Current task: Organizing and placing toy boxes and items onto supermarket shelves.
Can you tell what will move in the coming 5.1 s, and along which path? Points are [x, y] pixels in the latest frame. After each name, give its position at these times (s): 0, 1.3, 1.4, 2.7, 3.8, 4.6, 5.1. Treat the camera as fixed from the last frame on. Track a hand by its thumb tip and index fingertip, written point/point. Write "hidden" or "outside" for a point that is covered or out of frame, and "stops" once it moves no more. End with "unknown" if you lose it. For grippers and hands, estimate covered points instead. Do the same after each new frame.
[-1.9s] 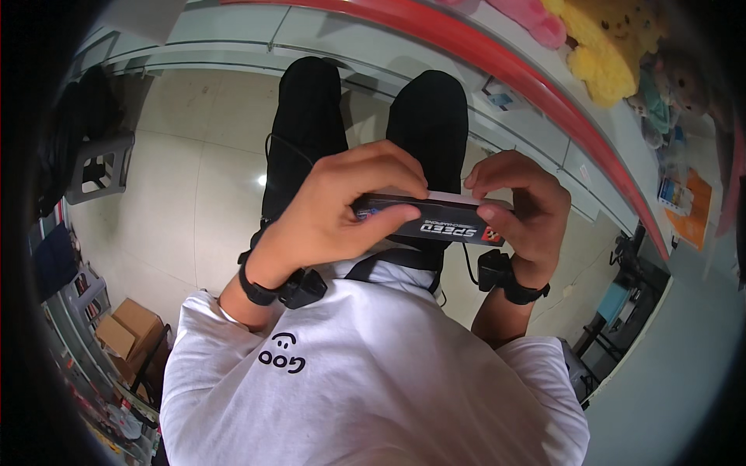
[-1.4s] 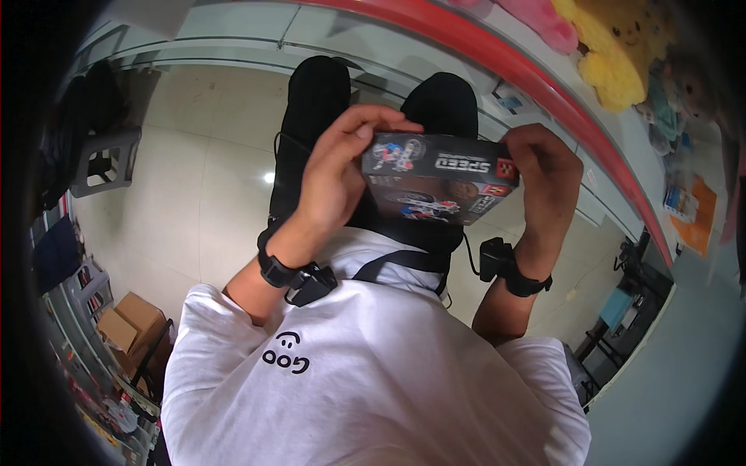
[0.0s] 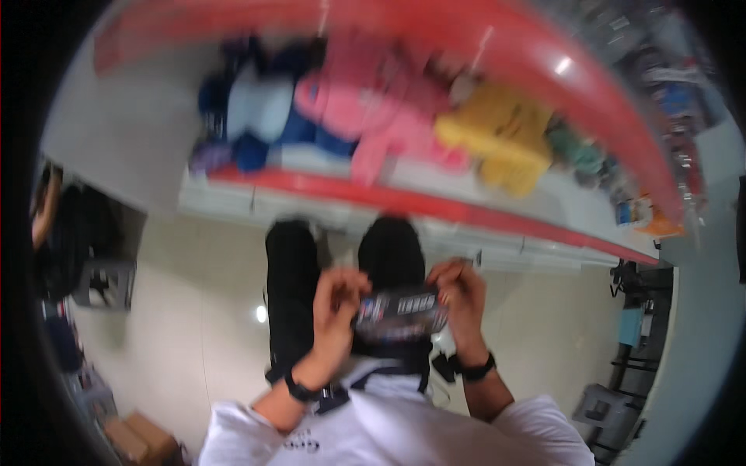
black SPEED motorcycle toy box: [400, 315] [423, 283] [425, 287] [669, 81] [668, 72] [684, 84] [684, 84]
left hand: [357, 296]/[356, 274] [349, 302]/[339, 272] [350, 308]/[338, 275] [291, 278]/[296, 250] [324, 263]/[337, 244] [265, 236]/[271, 232] [231, 258]/[234, 253]
right hand: [442, 276]/[444, 282] [479, 308]/[495, 268] [489, 316]/[507, 274] unknown

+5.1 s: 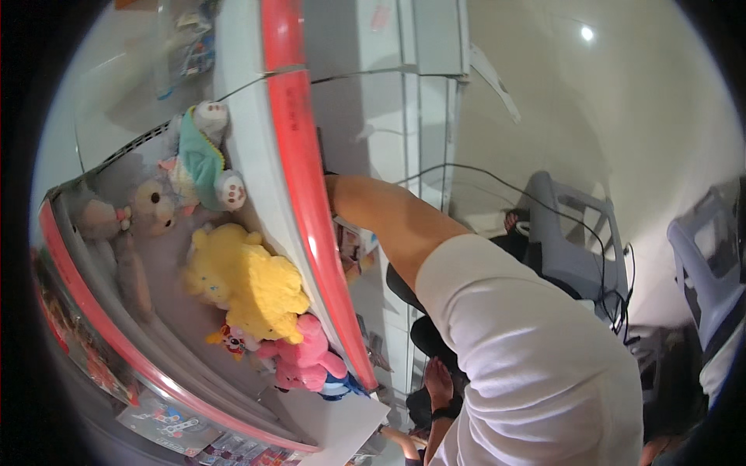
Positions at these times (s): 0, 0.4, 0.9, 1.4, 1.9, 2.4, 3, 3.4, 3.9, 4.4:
black SPEED motorcycle toy box: hidden hidden [389, 109] [324, 402] outside outside [138, 425] [133, 408] [151, 426] [153, 437]
left hand: [432, 364]/[433, 357] [436, 353]/[431, 348] [434, 323]/[434, 317] [417, 302]/[420, 294] [406, 311]/[405, 300] stops
right hand: [299, 185]/[285, 177] [297, 172]/[283, 165] [392, 96]/[366, 91] [471, 427]/outside unknown

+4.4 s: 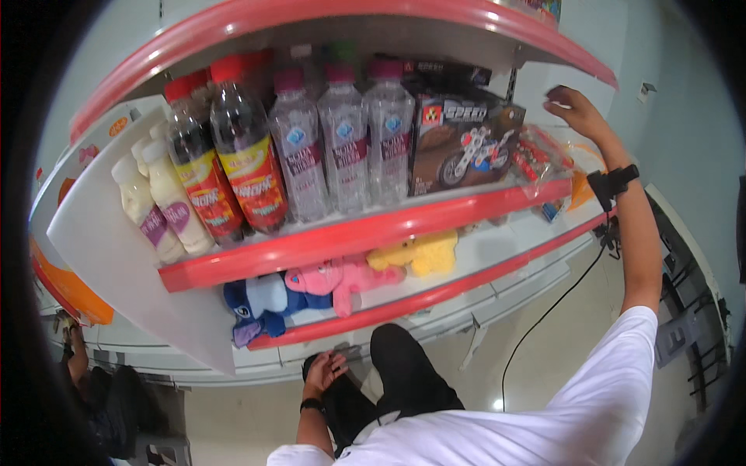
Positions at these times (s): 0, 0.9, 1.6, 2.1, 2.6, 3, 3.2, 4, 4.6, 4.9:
red and clear candy bag: [540, 154] [555, 152] [404, 411] [324, 365] [309, 350] [326, 341] hidden hidden hidden hidden
left hand: [327, 352]/[333, 348] [333, 361]/[335, 356] [388, 396]/[390, 382] [312, 350]/[299, 337] [338, 368]/[323, 344] [319, 348]/[321, 336] [313, 331]/[310, 324] [315, 348]/[305, 329] [331, 375]/[326, 361] [309, 398]/[306, 391]
right hand: [547, 103]/[548, 95] [579, 139]/[587, 141] [412, 379]/[409, 365] [408, 359]/[399, 347] [407, 351]/[398, 343] [404, 358]/[397, 351] [404, 355]/[398, 348] [401, 357]/[396, 351] [414, 357]/[408, 347] [490, 304]/[487, 294]

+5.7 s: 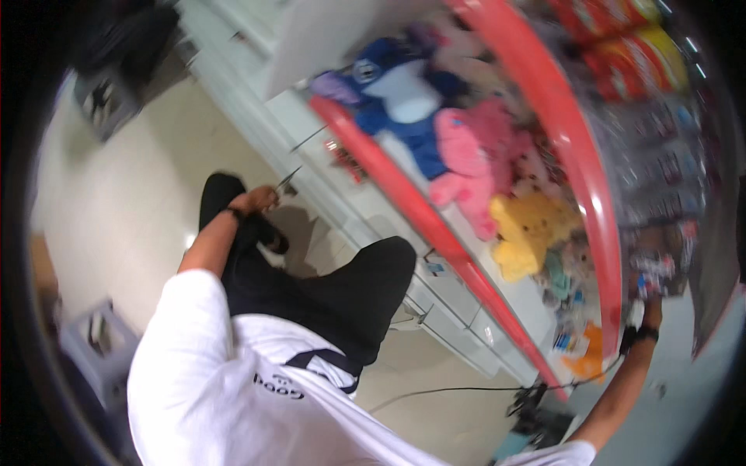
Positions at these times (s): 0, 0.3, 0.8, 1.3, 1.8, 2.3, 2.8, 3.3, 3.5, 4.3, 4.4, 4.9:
red and clear candy bag: hidden hidden [653, 410] [391, 283] [353, 218] [384, 193] [378, 191] [382, 179] [384, 176] [386, 202] hidden hidden
left hand: [284, 193]/[284, 198] [286, 200]/[287, 198] [300, 200]/[302, 193] [316, 190]/[317, 188] [342, 202]/[353, 169] [382, 187]/[372, 149] [355, 201]/[362, 171] [346, 192]/[352, 174] [344, 192]/[350, 174] [320, 202]/[338, 182] [311, 204]/[332, 180] [311, 210]/[324, 180]
right hand: [641, 308]/[649, 297] [672, 298]/[679, 293] [656, 412]/[662, 408] [429, 303]/[423, 287] [392, 243]/[394, 216] [394, 231]/[408, 220] [360, 231]/[359, 202] [359, 203]/[371, 180] [363, 184]/[378, 184] [424, 213]/[434, 209] [423, 211]/[433, 210] [412, 209]/[423, 209]

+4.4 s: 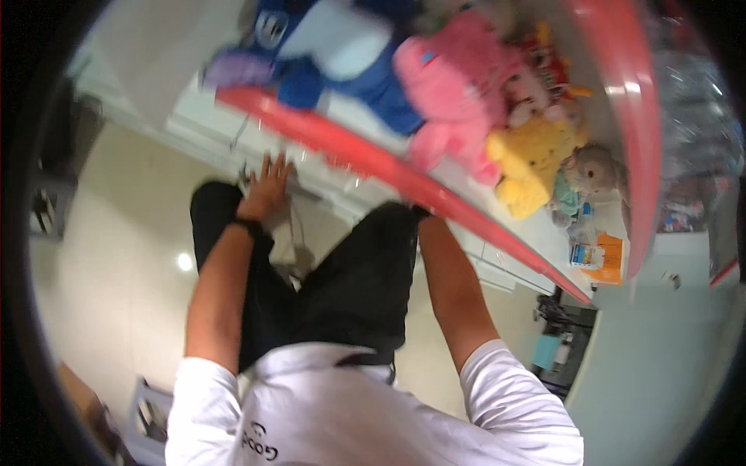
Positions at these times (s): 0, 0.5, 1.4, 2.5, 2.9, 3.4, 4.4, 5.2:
green and clear candy bag: hidden [655, 247] [655, 247] [630, 181] [635, 189] [628, 188] [619, 327] [549, 228]
light blue and yellow carton: hidden hidden [349, 242] [324, 259] [323, 259] [352, 271] [354, 271] [318, 250]
left hand: [277, 194]/[289, 159] [279, 199]/[280, 161] [340, 261]/[340, 246] [317, 267]/[317, 249] [324, 266]/[321, 241] [351, 276]/[349, 265] [358, 280]/[354, 251] [322, 240]/[321, 233]
right hand: [401, 157]/[411, 150] [388, 158]/[400, 154] [632, 283]/[641, 275] [646, 189]/[645, 178] [643, 198]/[643, 188] [647, 188]/[637, 189] [625, 359]/[626, 347] [564, 236]/[564, 233]

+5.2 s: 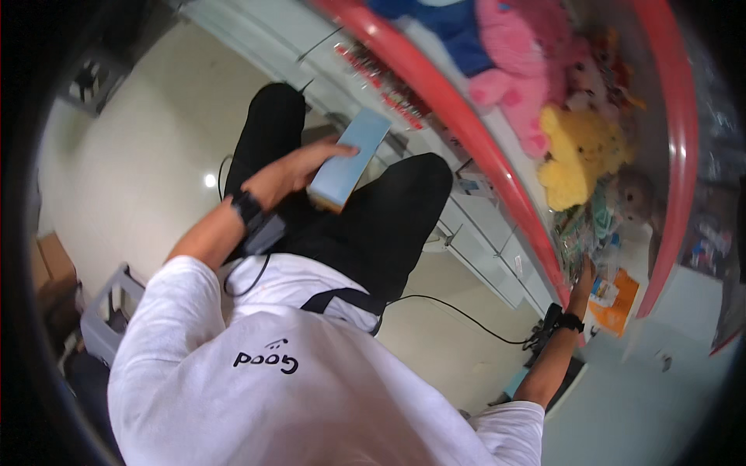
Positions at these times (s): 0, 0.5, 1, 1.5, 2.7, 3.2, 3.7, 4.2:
light blue and yellow carton: [349, 160] [332, 124] [327, 129] [337, 144] [349, 149] [352, 146] [343, 138] [345, 138]
light blue and yellow carton: hidden hidden hidden hidden hidden [430, 145] [375, 147] [381, 149]
left hand: [357, 147]/[357, 148] [337, 109]/[340, 110] [327, 117]/[325, 117] [348, 137]/[332, 124] [359, 147]/[342, 125] [360, 155]/[340, 124] [359, 144]/[331, 121] [358, 148]/[344, 117]
right hand: [588, 250]/[588, 250] [433, 150]/[436, 137] [429, 126]/[436, 130] [442, 109]/[452, 100] unknown

